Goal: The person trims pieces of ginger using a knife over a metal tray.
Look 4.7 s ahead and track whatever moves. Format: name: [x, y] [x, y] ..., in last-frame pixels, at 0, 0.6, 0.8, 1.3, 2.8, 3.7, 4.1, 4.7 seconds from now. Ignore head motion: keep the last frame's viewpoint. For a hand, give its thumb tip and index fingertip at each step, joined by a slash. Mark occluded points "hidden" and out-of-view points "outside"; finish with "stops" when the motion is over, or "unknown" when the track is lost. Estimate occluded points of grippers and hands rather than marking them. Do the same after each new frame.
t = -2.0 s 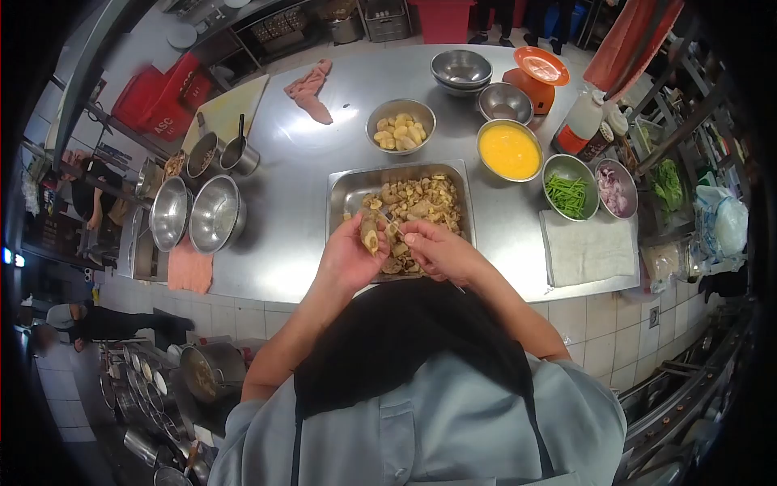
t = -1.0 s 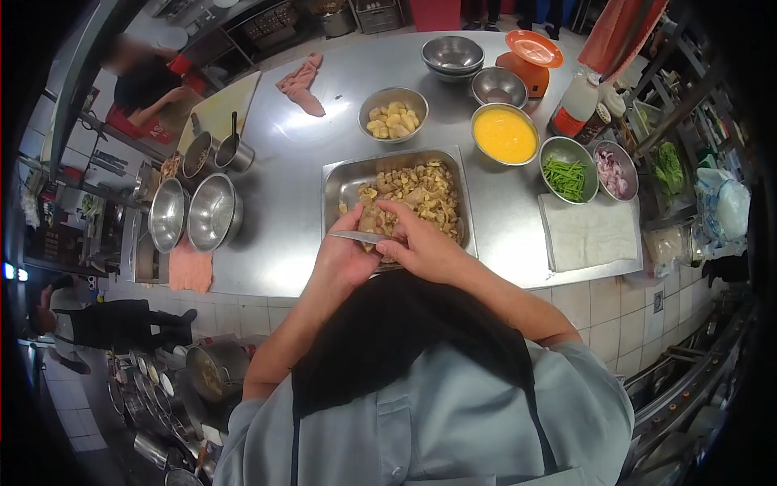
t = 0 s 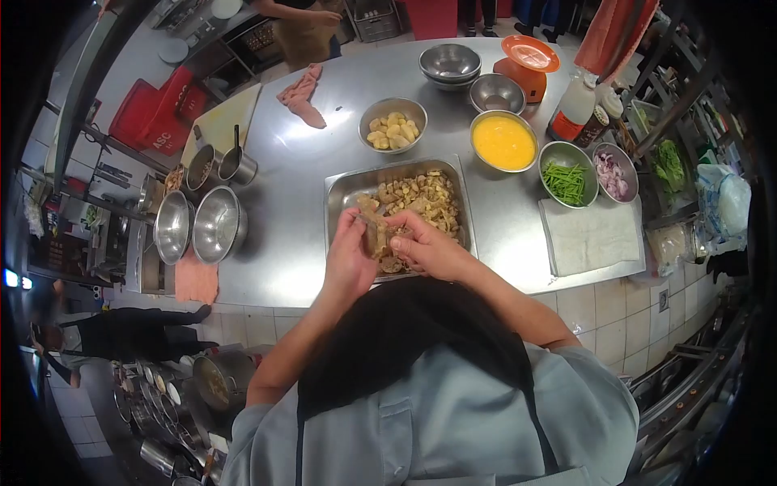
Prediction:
small paring knife: [379, 228] [373, 235] [366, 241] [372, 240] [397, 224] [399, 224] [413, 229] [412, 247]
left hand: [360, 215]/[370, 206] [351, 214]/[369, 212] [358, 216]/[375, 216] [359, 225]/[371, 224] [378, 233]/[383, 230] [382, 236]/[387, 229] [378, 230]/[386, 227] [368, 202]/[375, 211]
right hand: [392, 242]/[383, 227] [390, 246]/[393, 201] [386, 255]/[392, 200] [393, 253]/[389, 204] [408, 234]/[397, 219] [409, 242]/[402, 205] [422, 249]/[418, 218] [416, 268]/[414, 246]

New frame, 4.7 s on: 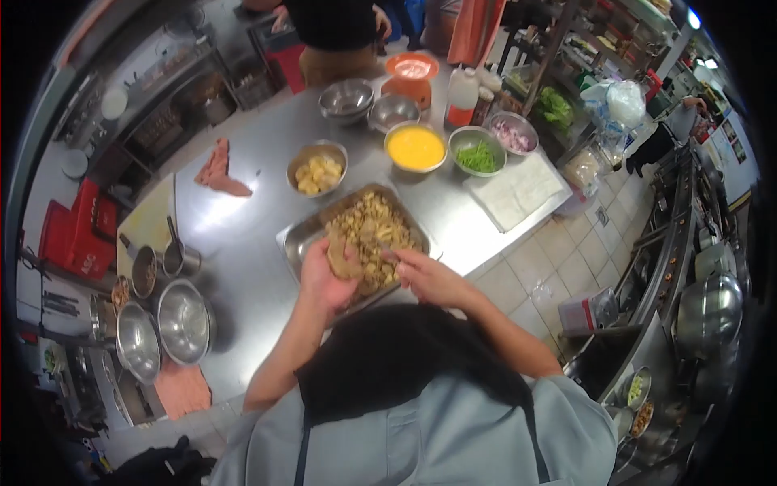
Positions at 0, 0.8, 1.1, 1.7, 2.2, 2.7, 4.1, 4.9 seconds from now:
small paring knife: [387, 254] [325, 270] [326, 269] [340, 260] [333, 280] [340, 270] [350, 260] [349, 259]
long piece of ginger: [341, 256] [329, 256] [332, 257] [334, 262] [340, 257] [341, 264] [354, 262] [357, 261]
right hand: [399, 269]/[387, 254] [348, 280]/[343, 253] [346, 278]/[338, 259] [363, 276]/[345, 249] [354, 287]/[346, 258] [359, 285]/[346, 266] [363, 274]/[365, 240] [366, 273]/[368, 236]

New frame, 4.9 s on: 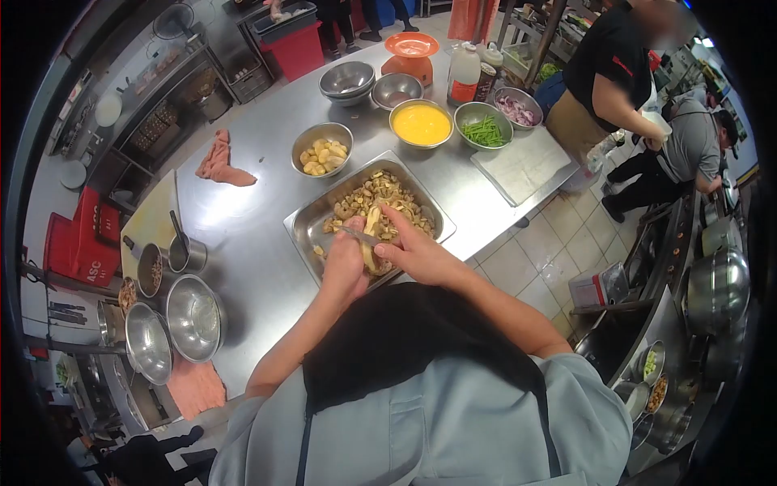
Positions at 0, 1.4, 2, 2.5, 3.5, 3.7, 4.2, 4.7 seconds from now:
small paring knife: [363, 237] [394, 232] [360, 245] [366, 248] [360, 250] stops
long piece of ginger: [370, 238] [355, 251] [356, 246] [355, 253] [344, 228] [344, 224] [348, 229] [351, 230]
left hand: [355, 218]/[369, 217] [341, 230]/[369, 235] [347, 231]/[364, 226] [348, 236]/[361, 235] [332, 219]/[350, 206] [332, 213]/[352, 204] [335, 217]/[359, 209] [338, 215]/[365, 212]
right hand: [381, 250]/[381, 212] [401, 240]/[394, 222] [380, 257]/[377, 213] [386, 257]/[376, 220] [380, 259]/[368, 234] [374, 261]/[366, 237] [375, 261]/[361, 242] [377, 264]/[369, 243]

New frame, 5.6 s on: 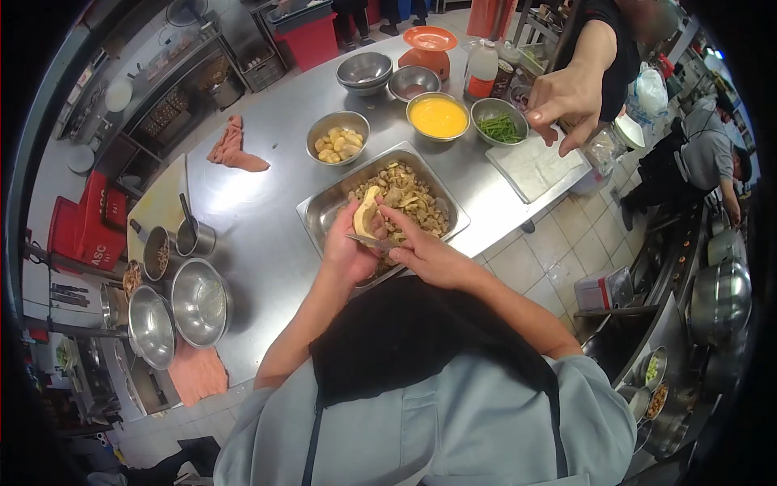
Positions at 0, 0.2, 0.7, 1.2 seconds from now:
small paring knife: [373, 242] [374, 239] [382, 225] [360, 240]
long piece of ginger: [365, 215] [369, 217] [380, 239] [358, 229]
left hand: [355, 201]/[378, 200] [360, 203]/[379, 200] [365, 219]/[381, 217] [342, 216]/[356, 210]
right hand: [393, 251]/[385, 206] [393, 248]/[387, 203] [393, 234]/[380, 209] [378, 250]/[368, 217]

